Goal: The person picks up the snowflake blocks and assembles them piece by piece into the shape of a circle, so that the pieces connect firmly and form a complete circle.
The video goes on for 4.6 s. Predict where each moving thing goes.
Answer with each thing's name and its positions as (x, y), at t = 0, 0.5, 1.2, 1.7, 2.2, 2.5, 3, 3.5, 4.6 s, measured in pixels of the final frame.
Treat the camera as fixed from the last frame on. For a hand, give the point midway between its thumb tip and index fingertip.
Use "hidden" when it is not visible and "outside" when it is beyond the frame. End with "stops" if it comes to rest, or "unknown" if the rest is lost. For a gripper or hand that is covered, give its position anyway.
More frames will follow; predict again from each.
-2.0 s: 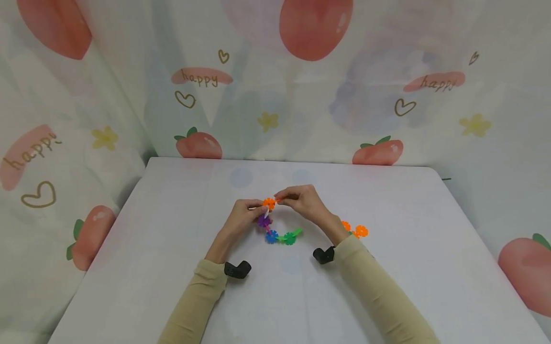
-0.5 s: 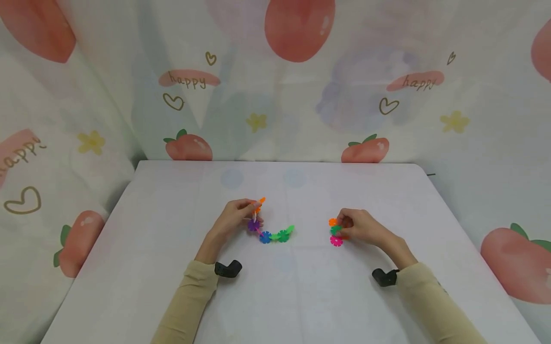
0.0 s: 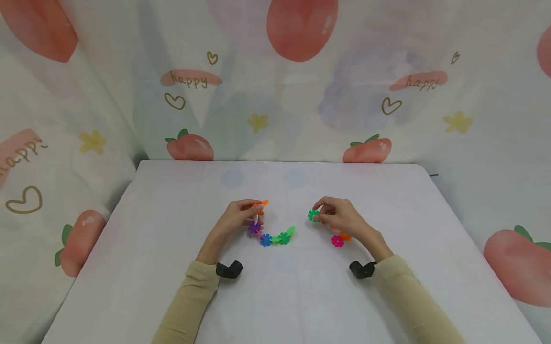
multicolored snowflake block chain: (255, 227) (255, 228) (255, 229) (254, 229) (255, 227) (260, 226) (255, 235) stops
green snowflake block: (313, 215) (286, 204) (274, 202) (271, 202) (270, 200) (269, 194) (263, 202) stops
orange snowflake block: (335, 224) (335, 224) (335, 224) (335, 224) (335, 224) (335, 224) (335, 224) (335, 223) (293, 205)
right hand: (323, 214) (296, 203) (285, 199) (281, 198) (279, 196) (286, 192) (322, 210) (346, 222) (305, 205)

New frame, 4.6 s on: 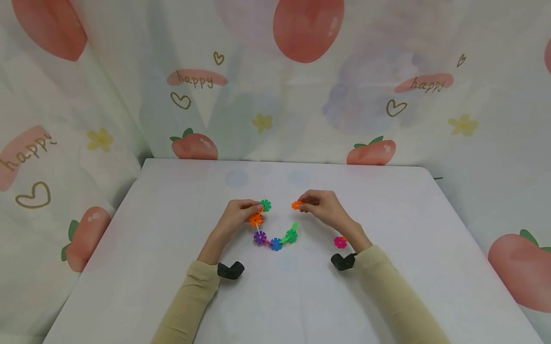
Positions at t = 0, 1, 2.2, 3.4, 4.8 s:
pink snowflake block: (340, 243) (340, 243) (340, 243) (310, 215) (273, 203)
orange snowflake block: (297, 205) (275, 205) (265, 205) stops
right hand: (308, 205) (285, 205) (345, 232) (319, 215) (285, 199)

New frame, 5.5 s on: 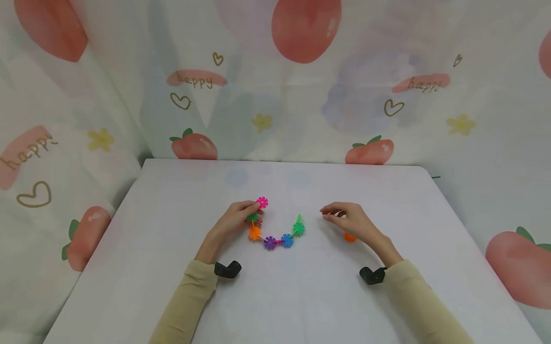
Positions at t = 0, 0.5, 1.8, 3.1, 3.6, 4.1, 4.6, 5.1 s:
orange snowflake block: hidden hidden (335, 225) (279, 202) (278, 203) stops
right hand: (332, 214) (352, 226) (346, 223) (290, 202) (288, 205) stops

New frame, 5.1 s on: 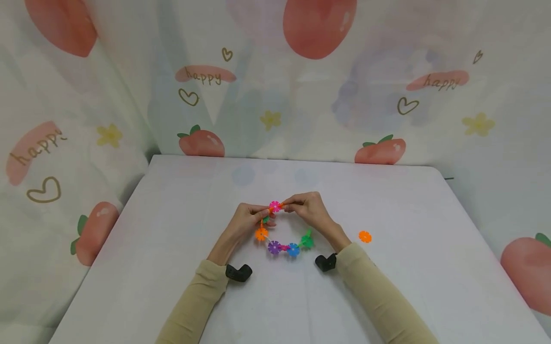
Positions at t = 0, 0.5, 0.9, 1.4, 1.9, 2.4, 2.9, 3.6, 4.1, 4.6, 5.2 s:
multicolored snowflake block chain: (275, 247) (277, 248) (285, 245) (288, 247) (289, 247) (291, 248) (290, 248) (291, 248) (293, 250) stops
green snowflake block: (266, 219) (268, 220) (267, 219) (262, 226) (262, 230) (262, 231) (262, 231) (261, 231) (263, 234) (264, 235) (267, 238)
pink snowflake block: (275, 206) (277, 206) (273, 201) (265, 208) (265, 211) (267, 215) (268, 216) (267, 217) (269, 219) stops
orange snowflake block: (284, 205) (286, 204) (281, 198) (274, 204) (273, 206) (271, 206) (273, 206) (272, 208) (275, 211) (275, 212) hidden
orange snowflake block: (365, 236) (365, 236) (365, 236) (365, 236) (366, 236) (364, 235) (340, 223) (295, 205) (283, 205) (282, 207) (279, 207)
right hand: (294, 206) (294, 204) (313, 200) (355, 218) (376, 232) (372, 236) (349, 223) (306, 204) (293, 202) (292, 205) (317, 210)

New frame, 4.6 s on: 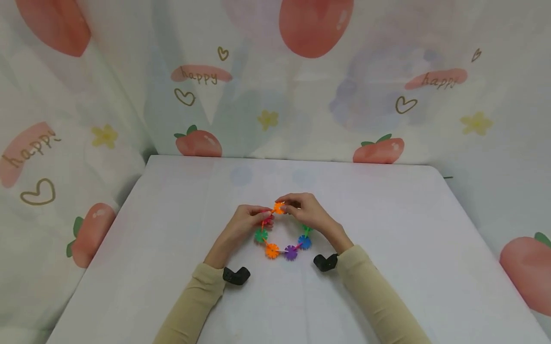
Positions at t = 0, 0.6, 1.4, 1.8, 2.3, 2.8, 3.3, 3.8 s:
multicolored snowflake block chain: (291, 252) (293, 254) (295, 249) (295, 250) (293, 250) (294, 248) (292, 237) (294, 223)
green snowflake block: (262, 236) (264, 239) (263, 240) (262, 241) (259, 241) (260, 240) (265, 220) (268, 207)
pink snowflake block: (268, 221) (268, 223) (267, 225) (267, 225) (264, 225) (264, 224) (271, 207) (274, 196)
orange snowflake block: (279, 207) (276, 208) (276, 210) (276, 211) (274, 214) (274, 215) (285, 198) (286, 191)
left hand: (282, 213) (282, 211) (282, 209) (282, 210) (280, 212) (280, 212) (288, 197) (290, 189)
right hand: (289, 205) (314, 211) (297, 212) (295, 212) (292, 212) (290, 211) (301, 200) (304, 190)

